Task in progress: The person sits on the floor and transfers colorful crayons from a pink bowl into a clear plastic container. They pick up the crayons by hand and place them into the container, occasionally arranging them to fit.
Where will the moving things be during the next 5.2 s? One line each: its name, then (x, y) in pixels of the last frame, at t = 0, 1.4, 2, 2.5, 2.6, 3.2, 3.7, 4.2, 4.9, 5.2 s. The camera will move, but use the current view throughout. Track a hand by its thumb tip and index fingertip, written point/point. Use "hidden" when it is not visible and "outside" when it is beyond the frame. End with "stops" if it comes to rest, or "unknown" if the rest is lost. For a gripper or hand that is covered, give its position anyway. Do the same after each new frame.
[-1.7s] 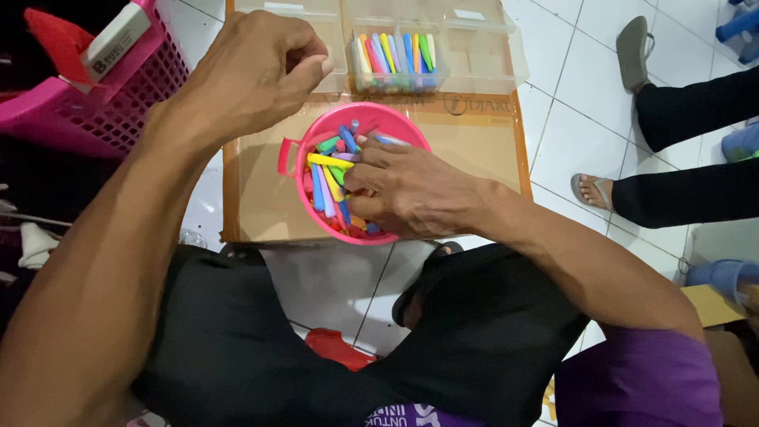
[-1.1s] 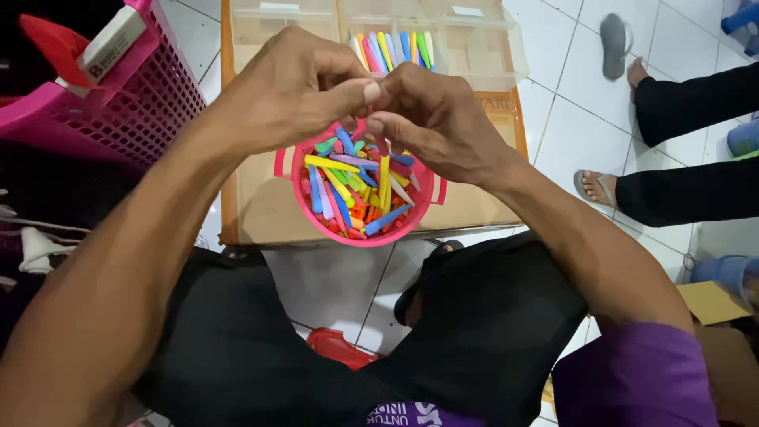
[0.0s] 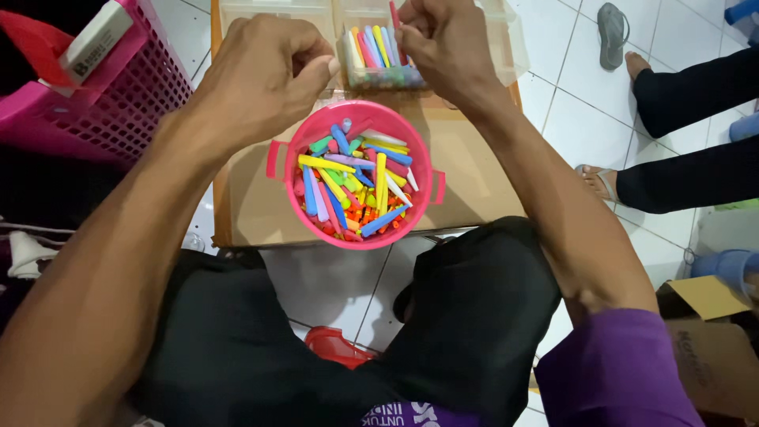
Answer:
pinkish-red crayon: (397, 33) (369, 47) (373, 47) stops
yellow crayon: (381, 180) (381, 180) (381, 180) (381, 180) (381, 180) (381, 180) hidden hidden (379, 72) (422, 37)
left hand: (327, 59)/(304, 87) (321, 63)/(301, 91) (323, 62)/(305, 86) (319, 62)/(298, 87) (319, 63)/(305, 89) (321, 99)/(298, 121) (310, 115)/(281, 123) (347, 91)/(331, 109) (382, 41)/(377, 69) (360, 19)/(351, 49)
right hand: (401, 25)/(408, 40) (377, 35)/(390, 42) (386, 48)/(389, 40) (383, 35)/(391, 40) (397, 41)/(395, 45) (400, 125)/(397, 114) (382, 204)/(376, 190) (380, 182)/(366, 169) (382, 78)/(389, 64) (418, 17)/(446, 35)

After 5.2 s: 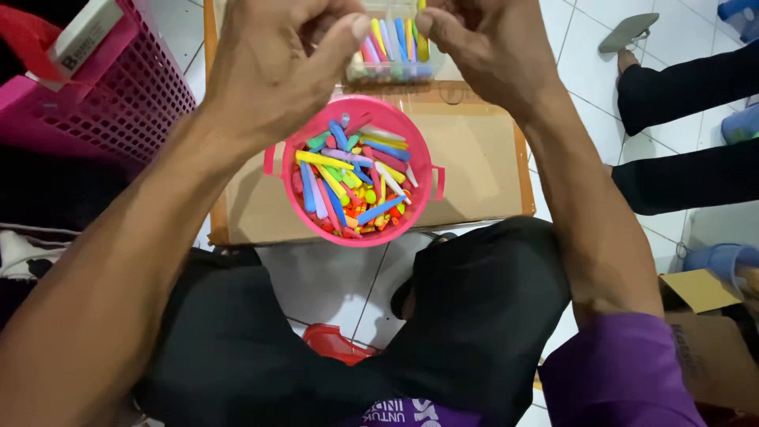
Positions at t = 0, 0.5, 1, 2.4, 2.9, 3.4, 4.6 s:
yellow crayon: (422, 33) (401, 25) (386, 30) (386, 44) (386, 47) (384, 47) (388, 38)
left hand: (361, 15)/(352, 46) (330, 35)/(324, 55) (331, 36)/(321, 52) (327, 41)/(319, 68) (330, 41)/(319, 66) (330, 43)/(322, 66) (336, 44)/(323, 60)
right hand: (418, 13)/(446, 31) (398, 6)/(415, 24) (381, 8)/(392, 24) (383, 18)/(385, 15) (373, 28)/(381, 20) (374, 27)/(373, 24) (378, 41)/(379, 23)

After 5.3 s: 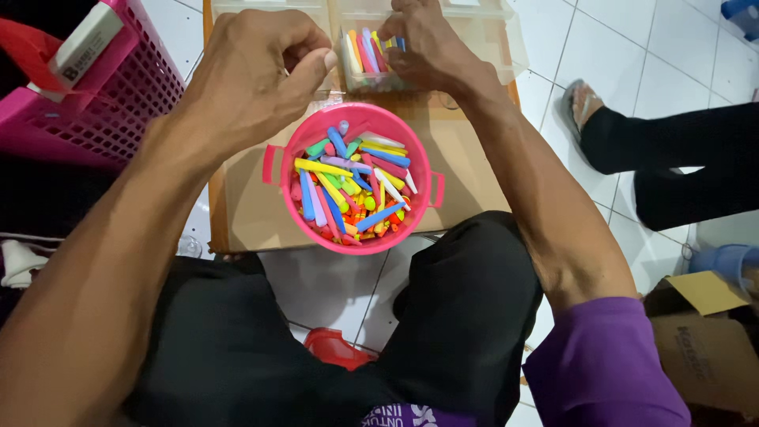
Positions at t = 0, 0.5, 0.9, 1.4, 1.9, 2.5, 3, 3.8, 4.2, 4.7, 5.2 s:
blue crayon: (379, 216) (379, 216) (374, 221) (368, 227) (387, 169) (397, 57) (444, 30) (419, 46) (404, 50) (401, 58) (400, 62)
left hand: (327, 51)/(319, 74) (295, 43)/(278, 71) (312, 68)/(288, 91) (313, 66)/(295, 80) (363, 100)/(358, 119) (377, 89)/(366, 105) (329, 54)/(335, 60) (287, 55)/(291, 61) (283, 58)/(285, 54) (283, 55)/(287, 61) (288, 53)/(292, 56)
right hand: (383, 48)/(385, 36) (431, 66)/(427, 44) (360, 214)/(363, 207) (374, 217)/(377, 217) (403, 155)/(388, 154) (410, 42)/(404, 25) outside/(470, 23) (421, 9)/(432, 22) (404, 18)/(419, 31) (395, 23)/(406, 36) (391, 37)/(401, 50)

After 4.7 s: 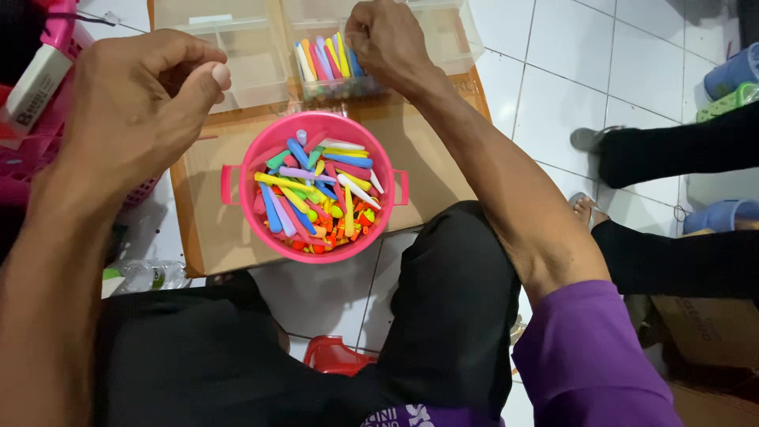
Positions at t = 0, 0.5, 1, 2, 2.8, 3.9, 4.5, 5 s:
dark blue crayon: (302, 217) (302, 217) (302, 217) (288, 189) (353, 53) (363, 61) (357, 62) (352, 66)
left hand: (218, 73)/(225, 78) (220, 70)/(228, 72) (225, 74)/(223, 87) (271, 120)/(286, 118) (291, 97)/(289, 116) (261, 95)/(263, 106) (263, 95)/(260, 112) (253, 88)/(256, 103)
right hand: (342, 25)/(357, 37) (342, 39)/(354, 51) (349, 44)/(358, 60) (315, 183)/(300, 187) (360, 11)/(400, 30) (357, 33)/(368, 43) (351, 43)/(357, 51) (363, 36)/(376, 57)

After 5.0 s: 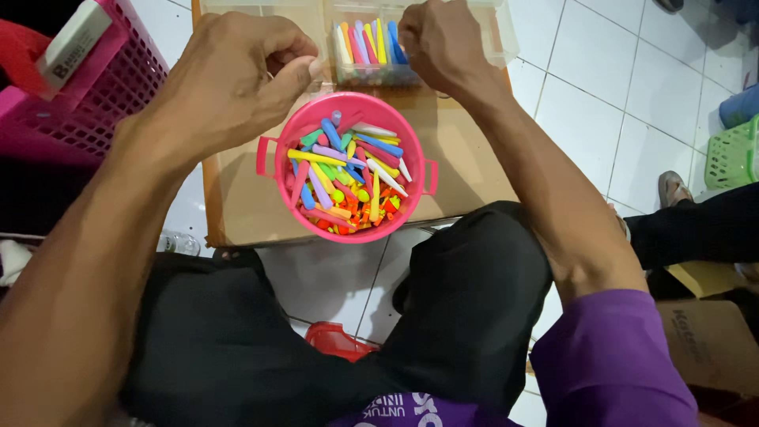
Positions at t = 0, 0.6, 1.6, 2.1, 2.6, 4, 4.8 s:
long yellow crayon: (315, 158) (315, 158) (350, 122) (353, 90) (432, 20) (401, 41) (402, 42)
left hand: (308, 61)/(306, 77) (296, 56)/(284, 81) (342, 114)/(344, 120) (346, 98)/(317, 119) (333, 71)/(317, 93) (323, 76)/(322, 96) (321, 80)/(321, 100)
right hand: (406, 25)/(416, 48) (341, 191)/(348, 190) (372, 129)/(368, 124) (371, 94)/(368, 87) (436, 28)/(449, 43) (406, 22)/(412, 30) (402, 18)/(408, 30)

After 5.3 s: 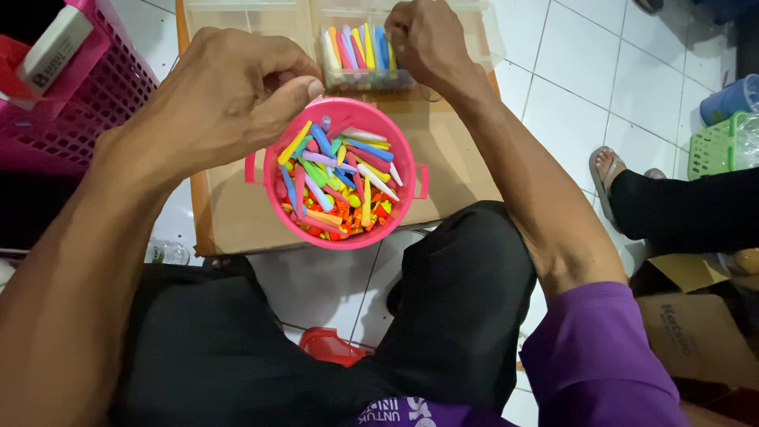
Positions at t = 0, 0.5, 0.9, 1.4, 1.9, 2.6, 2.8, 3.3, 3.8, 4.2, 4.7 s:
tapered yellow crayon: (365, 203) (365, 203) (365, 203) (365, 203) (365, 203) (365, 214) (368, 189) (386, 58) (421, 35) (417, 46) (413, 55)
left hand: (307, 84)/(307, 103) (313, 82)/(309, 102) (313, 82)/(308, 94) (270, 77)/(247, 96) (261, 71)/(255, 88) (268, 70)/(259, 91) (325, 91)/(322, 101) (382, 80)/(357, 117) (315, 27)/(312, 52) (308, 38)/(310, 49) (305, 41)/(306, 60)
right hand: (391, 22)/(394, 40) (385, 22)/(395, 47) (381, 38)/(394, 40) (389, 86)/(381, 86) (369, 189)/(368, 188) (369, 199)/(365, 180) (393, 171)/(403, 168) (389, 54)/(382, 46) outside/(467, 12) (411, 8)/(422, 20) (406, 17)/(417, 39)

